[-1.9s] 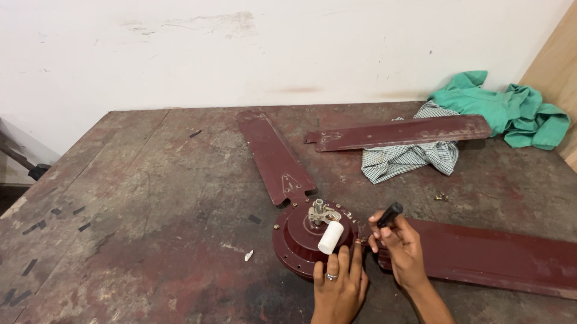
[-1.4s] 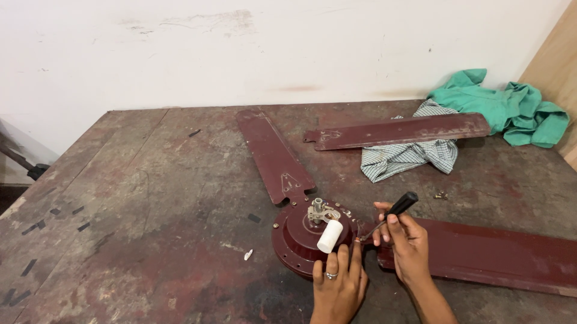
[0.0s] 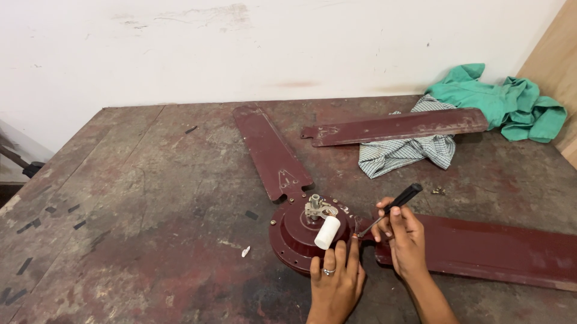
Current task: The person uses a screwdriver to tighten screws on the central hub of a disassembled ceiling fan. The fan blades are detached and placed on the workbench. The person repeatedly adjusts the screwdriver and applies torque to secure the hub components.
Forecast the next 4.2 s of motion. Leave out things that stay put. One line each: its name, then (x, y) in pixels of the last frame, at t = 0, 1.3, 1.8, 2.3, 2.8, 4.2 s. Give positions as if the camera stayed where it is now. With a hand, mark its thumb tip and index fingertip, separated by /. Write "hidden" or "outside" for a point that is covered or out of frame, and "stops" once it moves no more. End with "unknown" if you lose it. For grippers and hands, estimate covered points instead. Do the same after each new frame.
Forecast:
black-handled screwdriver: (393, 206) (393, 207) (390, 208) (389, 209) (382, 212) (389, 201)
right hand: (395, 209)/(380, 206) (397, 208)/(381, 205) (390, 211)/(374, 208) (389, 212)/(371, 209) (371, 222)/(376, 204) (386, 210)/(383, 199)

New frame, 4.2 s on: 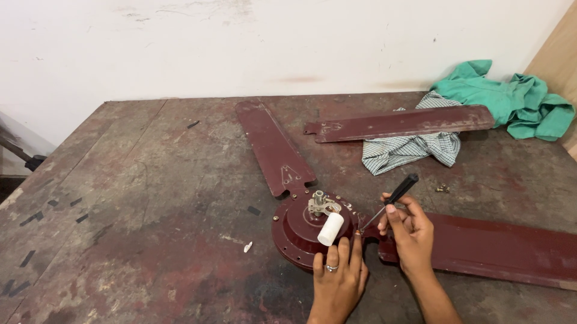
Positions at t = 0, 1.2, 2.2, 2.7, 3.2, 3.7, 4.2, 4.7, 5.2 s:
left hand: (361, 261)/(355, 238) (361, 262)/(355, 237) (193, 239)/(201, 223) (180, 218)/(189, 202) (196, 205)/(202, 188) (246, 215)/(248, 194) (360, 247)/(354, 225) (366, 264)/(355, 238) (366, 263)/(359, 238)
right hand: (389, 208)/(386, 197) (381, 213)/(377, 200) (388, 211)/(376, 197) (389, 210)/(380, 196) (391, 212)/(381, 204) (385, 213)/(381, 204) (382, 212)/(392, 198) (380, 215)/(391, 213) (383, 212)/(383, 195)

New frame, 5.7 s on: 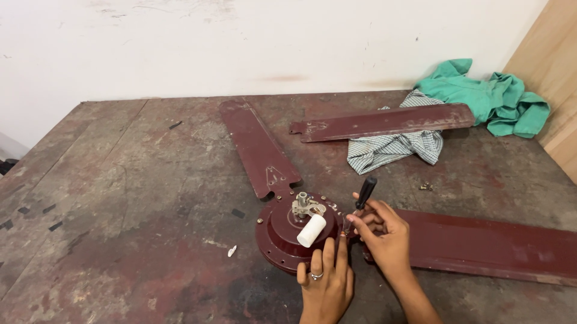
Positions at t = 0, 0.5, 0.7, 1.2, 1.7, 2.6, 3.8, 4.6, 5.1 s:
black-handled screwdriver: (362, 202) (364, 199) (364, 197) (367, 197) (358, 195) (371, 200) (360, 190) (359, 193) (356, 187)
right hand: (350, 219)/(359, 194) (357, 214)/(365, 202) (358, 213)/(356, 202) (351, 217)/(352, 203) (354, 214)/(361, 205) (352, 216)/(349, 206) (351, 219)/(353, 201) (350, 218)/(352, 206) (351, 217)/(349, 202)

